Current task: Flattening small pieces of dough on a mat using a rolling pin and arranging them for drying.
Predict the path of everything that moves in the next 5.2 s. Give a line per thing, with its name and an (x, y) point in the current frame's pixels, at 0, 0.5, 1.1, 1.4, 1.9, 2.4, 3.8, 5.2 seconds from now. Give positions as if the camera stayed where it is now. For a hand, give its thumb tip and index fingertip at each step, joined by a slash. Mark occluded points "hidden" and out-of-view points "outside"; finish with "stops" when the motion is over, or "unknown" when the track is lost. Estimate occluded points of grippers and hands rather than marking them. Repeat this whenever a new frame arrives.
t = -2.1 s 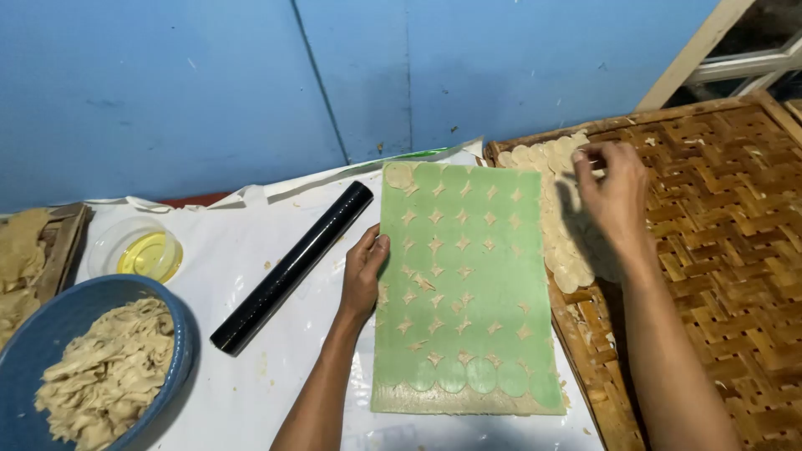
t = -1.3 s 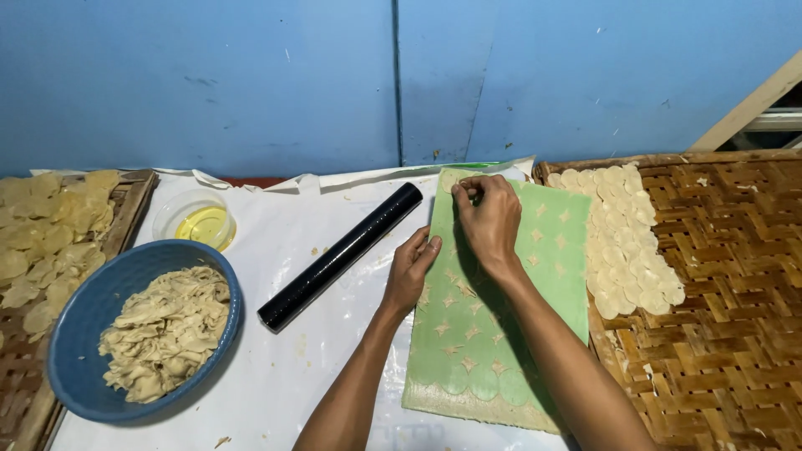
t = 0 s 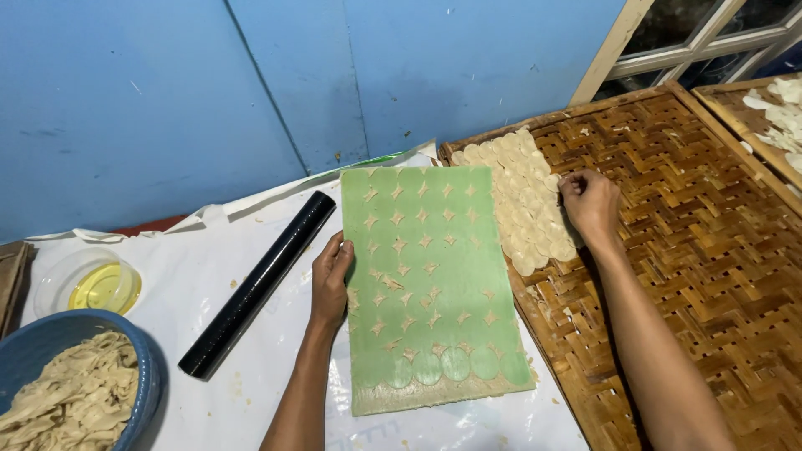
green plastic mat: (431, 288) (427, 283) (411, 279) (383, 280) (396, 374) (387, 369) (353, 325) (345, 333)
small white round cutter cup: hidden hidden hidden hidden (414, 182) (408, 188) outside (332, 434)
thin round dough piece: (565, 184) (555, 184) (545, 201) stops
clump of dough scraps: hidden hidden hidden hidden hidden hidden (341, 445) outside
left hand: (346, 242)/(358, 226) (348, 244)/(359, 228) (325, 250)/(340, 244) (300, 255)/(311, 256) (300, 329)/(314, 335) (297, 320)/(312, 313) outside/(290, 445) outside
right hand: (562, 188)/(565, 185) (560, 182)/(566, 186) (473, 272)/(478, 246) (471, 327)/(469, 307) (449, 285)/(447, 269) (408, 189)/(413, 170) outside/(345, 415) (367, 423)/(368, 384)

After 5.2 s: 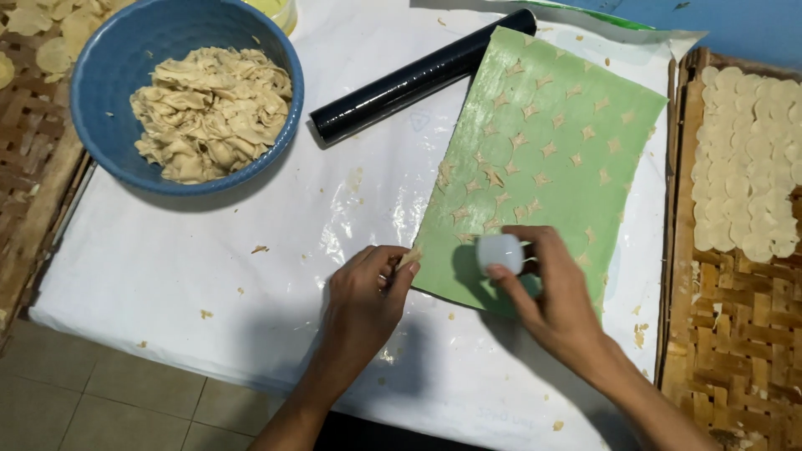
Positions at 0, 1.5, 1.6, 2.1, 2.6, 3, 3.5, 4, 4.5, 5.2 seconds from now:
green plastic mat: (536, 173) (532, 166) (535, 167) (536, 170) (538, 172) (538, 176) (547, 186) stops
small white round cutter cup: (499, 254) (620, 234) (634, 242) (639, 268) (580, 247) (587, 250) (631, 239) (627, 167) (576, 251) (531, 221)
clump of dough scraps: (409, 259) (554, 237) (554, 237) (554, 237) (554, 237) (554, 237) (554, 237) (554, 237) (552, 243) (511, 207)
left hand: (410, 269)/(407, 260) (438, 284)/(421, 246) (438, 284)/(421, 246) (440, 285)/(421, 247) (443, 287)/(425, 248) (437, 292)/(424, 252) (437, 296)/(427, 257) (440, 299)/(427, 261) (439, 295)/(427, 254) (438, 298)/(430, 260)
right hand: (494, 267)/(507, 235) (602, 249)/(628, 219) (615, 256)/(637, 226) (621, 283)/(636, 252) (558, 261)/(570, 234) (560, 260)/(586, 232) (613, 251)/(644, 223) (600, 179)/(618, 151) (551, 264)/(567, 232) (507, 237)/(533, 209)

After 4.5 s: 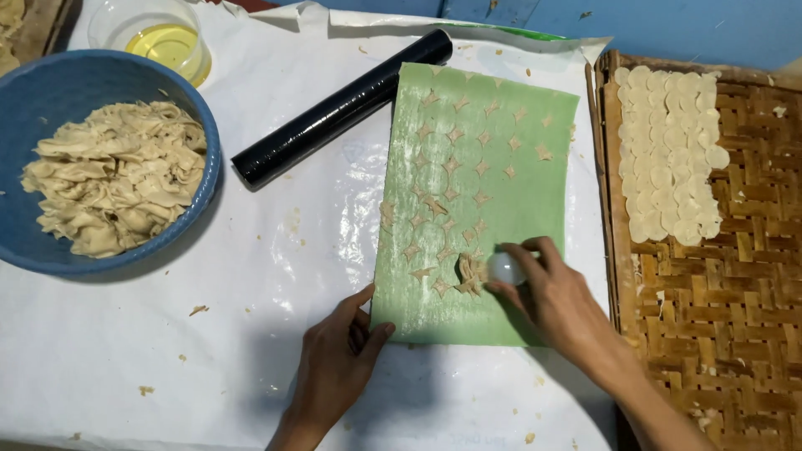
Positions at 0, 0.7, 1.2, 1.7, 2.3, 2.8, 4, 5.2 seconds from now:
green plastic mat: (476, 207) (473, 210) (472, 210) (477, 220) (476, 217) (476, 220) (458, 258) (465, 268)
small white round cutter cup: (506, 268) (461, 247) (446, 248) (424, 253) (385, 238) (469, 209) (456, 241) (508, 193)
clump of dough scraps: (470, 272) (416, 250) (406, 237) (389, 232) (365, 235) (386, 240) stops
left hand: (389, 330)/(373, 290) (389, 334)/(376, 296) (390, 335)/(376, 294) (390, 346)/(379, 303) (395, 340)/(368, 357) (396, 345)/(367, 359) (391, 403)/(376, 371) (392, 345)/(364, 286)
right hand: (493, 279)/(503, 245) (445, 261)/(467, 230) (429, 254)/(446, 232) (406, 268)/(439, 255) (368, 243)/(402, 238) (476, 197)/(458, 196) (450, 242)/(463, 216) (496, 205)/(504, 170)

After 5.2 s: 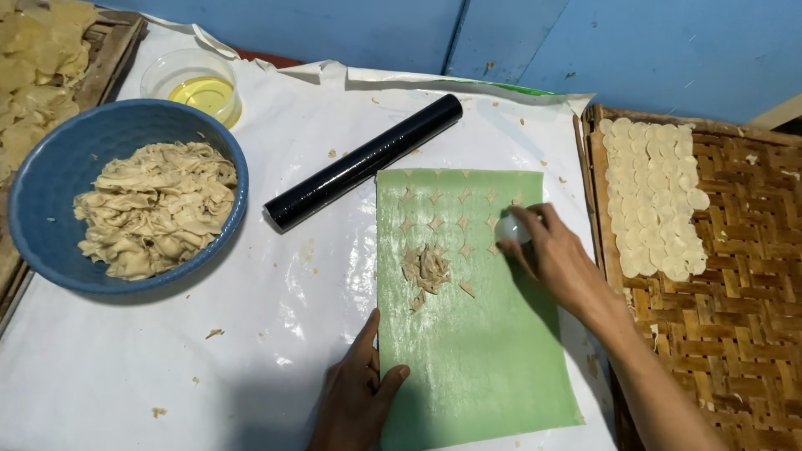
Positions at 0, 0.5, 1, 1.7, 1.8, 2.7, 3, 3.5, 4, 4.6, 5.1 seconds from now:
green plastic mat: (471, 301) (472, 303) (476, 310) stops
small white round cutter cup: (513, 231) (497, 232) (487, 223) (523, 227) (528, 221) (445, 184) (459, 187) (427, 214) (453, 210) (411, 234) (502, 232)
right hand: (502, 242)/(509, 210) (493, 247)/(496, 212) (482, 239)/(483, 204) (524, 230)/(511, 220) (533, 220)/(516, 203) (429, 195)/(440, 164) (451, 199)/(459, 168) (425, 231)/(423, 201) (445, 226)/(449, 193) (409, 255)/(396, 222) (503, 241)/(494, 218)

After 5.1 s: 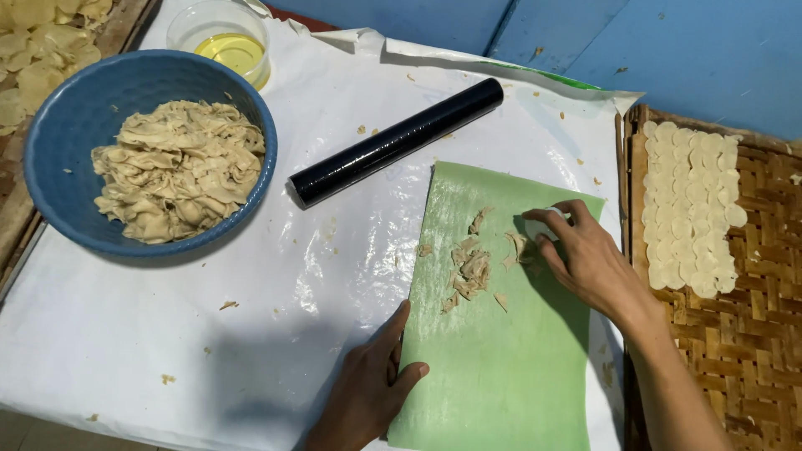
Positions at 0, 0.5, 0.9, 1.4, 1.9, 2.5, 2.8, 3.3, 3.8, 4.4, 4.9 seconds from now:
green plastic mat: (499, 311) (499, 313) (501, 314) (500, 316) (502, 317) (506, 317) (514, 326) (506, 317) stops
small white round cutter cup: (539, 231) (533, 248) (552, 250) (528, 241) (478, 233) (448, 274) (625, 235) (668, 251) stops
clump of dough scraps: (470, 267) (470, 267) (470, 267) (470, 267) (472, 274) (474, 305) (485, 298) (485, 298) (450, 272) (443, 253) (460, 281)
left hand: (417, 376)/(403, 306) (417, 376)/(401, 307) (418, 377)/(403, 307) (418, 376)/(405, 303) (419, 377)/(406, 305) (421, 378)/(408, 309) (425, 369)/(410, 314) (384, 273)/(372, 238) (369, 189)/(360, 149) stops
right hand: (538, 240)/(530, 215) (530, 261)/(535, 225) (544, 259)/(557, 223) (519, 252)/(529, 215) (486, 258)/(462, 213) (462, 307)/(429, 269) (614, 248)/(647, 224) (528, 320)/(544, 276) (463, 291)/(456, 249) (449, 273)/(450, 259) (462, 302)/(466, 286)

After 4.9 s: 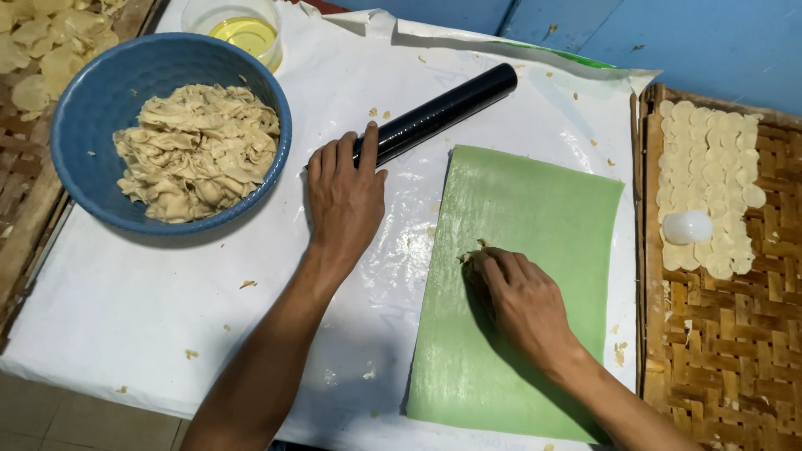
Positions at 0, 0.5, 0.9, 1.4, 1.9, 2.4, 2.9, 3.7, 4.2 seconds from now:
black rolling pin: (414, 125) (414, 125) (412, 126) (411, 131) (413, 129) (413, 129) (413, 129) (484, 216) (486, 243)
clump of dough scraps: (474, 257) (509, 274) (505, 257) (468, 215) (467, 215) (479, 219) (475, 218) (477, 244) (477, 244)
left hand: (380, 168)/(373, 125) (379, 173)/(372, 126) (380, 169)/(373, 126) (378, 169)/(371, 126) (377, 171)/(371, 127) (374, 167)/(371, 129) (373, 168)/(372, 130) (386, 232)/(425, 187) (445, 253)/(446, 209)
right hand: (475, 279)/(479, 263) (516, 300)/(512, 266) (509, 275)/(519, 246) (471, 223)/(475, 203) (477, 231)/(471, 219) (507, 222)/(492, 209) (498, 219)/(492, 202) (647, 170)/(645, 151) (522, 214)/(529, 167)

